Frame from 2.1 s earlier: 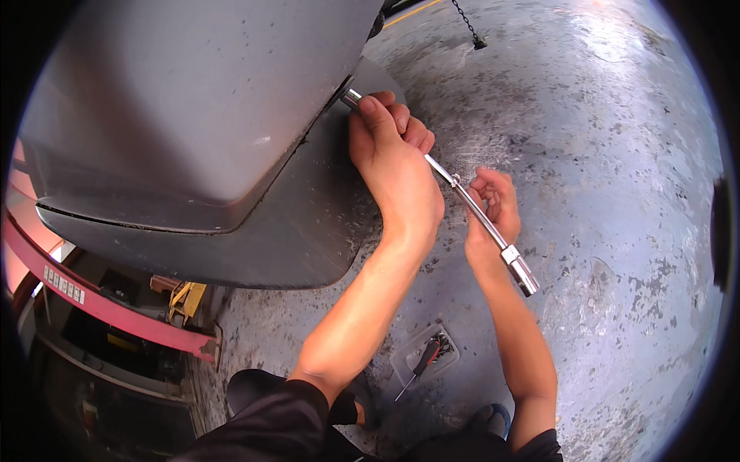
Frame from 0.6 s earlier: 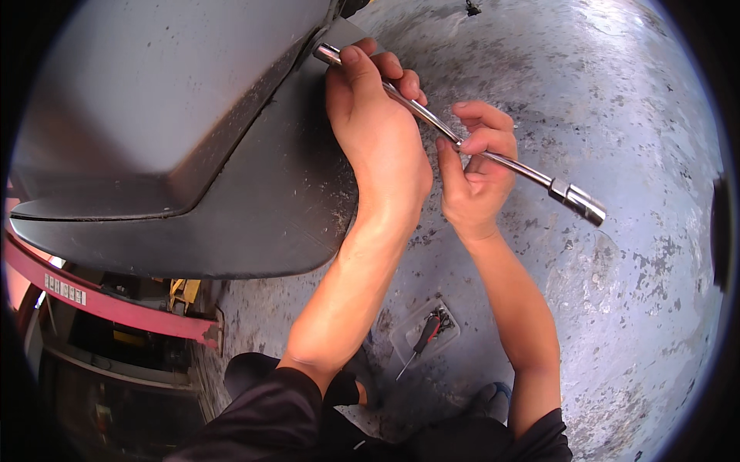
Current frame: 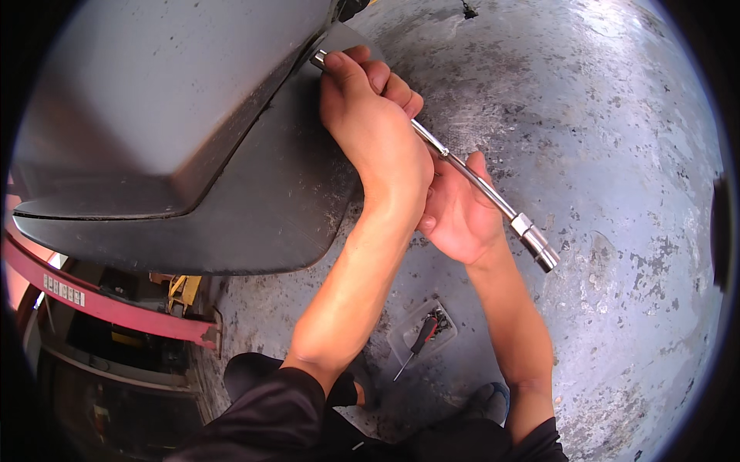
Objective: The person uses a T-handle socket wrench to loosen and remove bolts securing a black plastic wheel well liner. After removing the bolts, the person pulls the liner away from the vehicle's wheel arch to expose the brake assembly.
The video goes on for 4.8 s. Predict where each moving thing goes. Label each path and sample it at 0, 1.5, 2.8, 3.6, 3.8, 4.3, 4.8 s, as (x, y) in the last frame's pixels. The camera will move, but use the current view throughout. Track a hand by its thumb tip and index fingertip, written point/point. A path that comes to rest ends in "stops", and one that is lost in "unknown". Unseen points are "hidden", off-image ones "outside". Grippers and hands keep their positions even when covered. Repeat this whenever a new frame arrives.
chrome Y-shaped socket wrench: (446, 154) (437, 155) (434, 161) (439, 146) (440, 140) (445, 156) (437, 155)
left hand: (332, 52)/(374, 55) (316, 65)/(351, 57) (330, 61)/(368, 62) (348, 70)/(379, 64) (341, 62)/(377, 62) (340, 64)/(378, 60) (343, 63)/(377, 70)
right hand: (487, 146)/(408, 141) (420, 158)/(444, 163) (471, 151)/(427, 179) (421, 152)/(449, 143) (443, 137)/(441, 144) (443, 167)/(463, 124) (456, 163)/(448, 154)

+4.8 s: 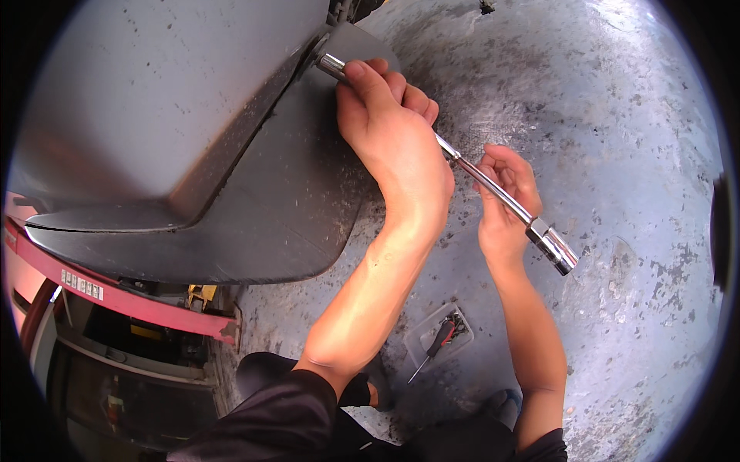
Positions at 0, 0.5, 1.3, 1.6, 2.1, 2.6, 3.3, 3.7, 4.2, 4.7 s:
chrome Y-shaped socket wrench: (457, 157) (466, 156) (462, 158) (453, 155) (463, 121) (452, 158) (454, 151) (476, 145) (453, 168) (472, 154)
left hand: (355, 62)/(392, 68) (351, 64)/(395, 61) (343, 62)/(390, 69) (345, 67)/(391, 79) (357, 57)/(397, 62) (335, 53)/(383, 81) (324, 57)/(377, 90) (371, 58)/(405, 62) (335, 55)/(386, 93) (378, 68)/(415, 76)
right hand: (477, 165)/(469, 155) (483, 163)/(461, 128) (487, 149)/(471, 153) (474, 114)/(457, 149) (468, 90)/(470, 117) (500, 171)/(454, 229) (482, 138)/(422, 158) (458, 151)/(489, 119) (486, 176)/(439, 200) (472, 161)/(488, 121)

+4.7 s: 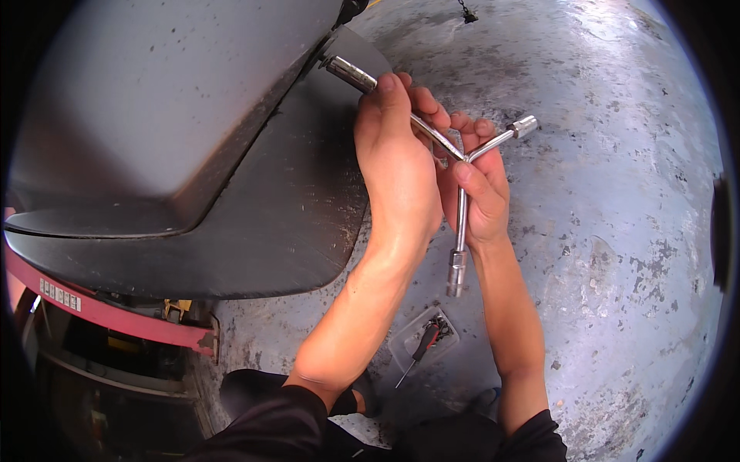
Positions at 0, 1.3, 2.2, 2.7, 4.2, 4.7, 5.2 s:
chrome Y-shaped socket wrench: (465, 161) (456, 174) (473, 167) (466, 171) (458, 158) stops
left hand: (378, 73)/(413, 83) (356, 70)/(402, 90) (372, 73)/(413, 81) (382, 67)/(407, 77) (350, 69)/(389, 63) (345, 69)/(388, 62) (335, 71)/(381, 63)
right hand: (463, 167)/(478, 129) (463, 168)/(465, 182) (466, 169)/(462, 178) (465, 193)/(491, 158) (485, 139)/(415, 140) (454, 172)/(451, 166) (546, 439)/(538, 440)

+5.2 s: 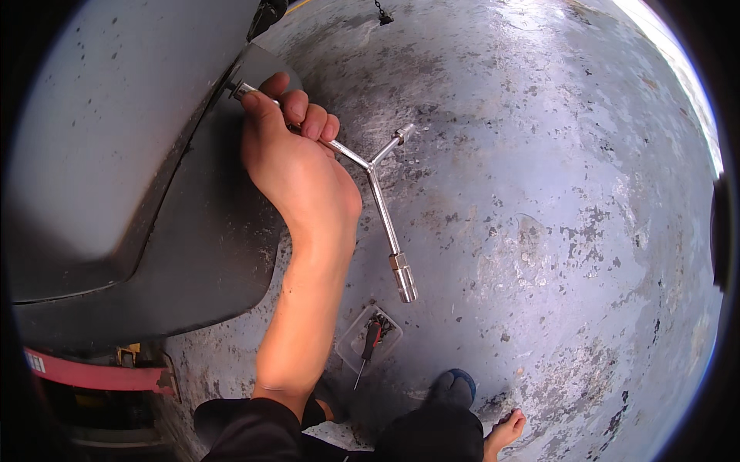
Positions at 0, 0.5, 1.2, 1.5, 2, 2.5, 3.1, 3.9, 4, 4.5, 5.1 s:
chrome Y-shaped socket wrench: (370, 167) (369, 168) (367, 172) (366, 176) (368, 179) (375, 167) (355, 245) (308, 277) (312, 278) (302, 273) (302, 277)
left hand: (248, 95)/(292, 82) (250, 93)/(294, 77) (263, 91)/(302, 85) (259, 87)/(302, 88) (277, 93)/(312, 91) (273, 92)/(313, 87) (342, 175)/(366, 189) (360, 261)/(352, 262) (365, 264)/(358, 264) (353, 260)/(344, 263) (355, 258)/(346, 260)
right hand: (519, 406)/(512, 409) (490, 289)/(465, 290) (359, 180)/(354, 180) (393, 197)/(375, 172) (383, 179)/(385, 192) (376, 179)/(376, 164) (279, 93)/(282, 96) (261, 88)/(264, 75) (266, 89)/(266, 78) (258, 86)/(270, 72) (260, 82)/(271, 70)

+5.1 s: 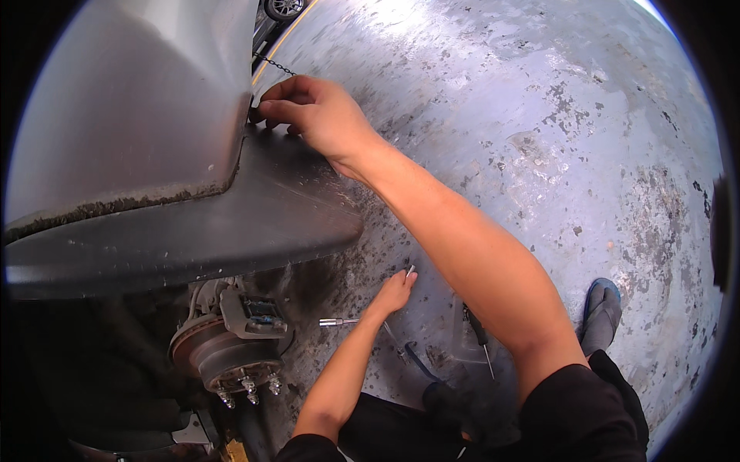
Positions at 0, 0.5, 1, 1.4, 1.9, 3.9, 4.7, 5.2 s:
chrome Y-shaped socket wrench: (379, 320) (384, 269) (392, 268) (401, 264) (392, 268) (422, 255) (429, 277) (539, 283)
left hand: (413, 271)/(407, 280) (332, 196)/(360, 196) (320, 193)/(341, 164) (322, 192)/(342, 165) (317, 201)/(337, 176) (359, 204)/(371, 219) (63, 134)/(94, 94) (56, 107)/(83, 63)
right hand: (263, 115)/(266, 108) (267, 114)/(267, 101) (261, 114)/(262, 103) (268, 121)/(269, 114) (256, 126)/(262, 116) (486, 307)/(492, 300) (297, 337)/(296, 295) (452, 338)/(485, 316)

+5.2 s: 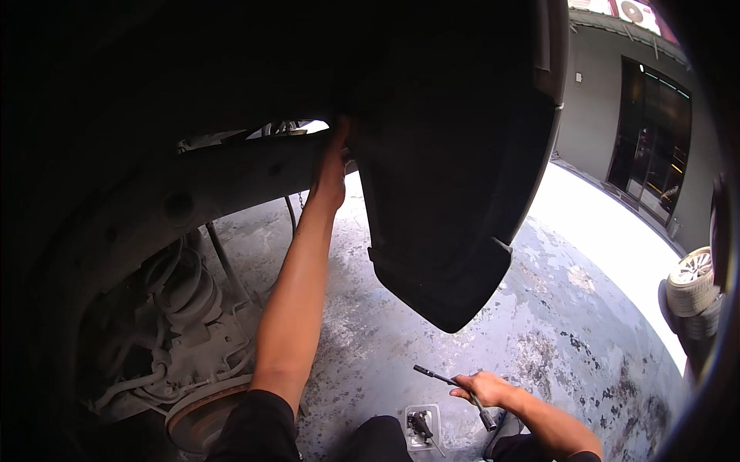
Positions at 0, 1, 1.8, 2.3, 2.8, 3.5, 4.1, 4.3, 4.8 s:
chrome Y-shaped socket wrench: (468, 389) (509, 420) (491, 372) (485, 402) (475, 435) stops
blue plastic pry tool: (377, 461) (377, 461) (377, 461) (377, 461) (359, 458) (384, 417) (432, 318) (426, 301) hidden
left hand: (342, 115)/(352, 114) (301, 108)/(342, 98) unknown
right hand: (454, 392)/(461, 387) (502, 434)/(504, 433) (460, 395)/(456, 395) (417, 424)/(413, 424) outside (370, 442)/(369, 436) (442, 345)/(448, 329) (444, 325)/(457, 284) (438, 134)/(432, 117)

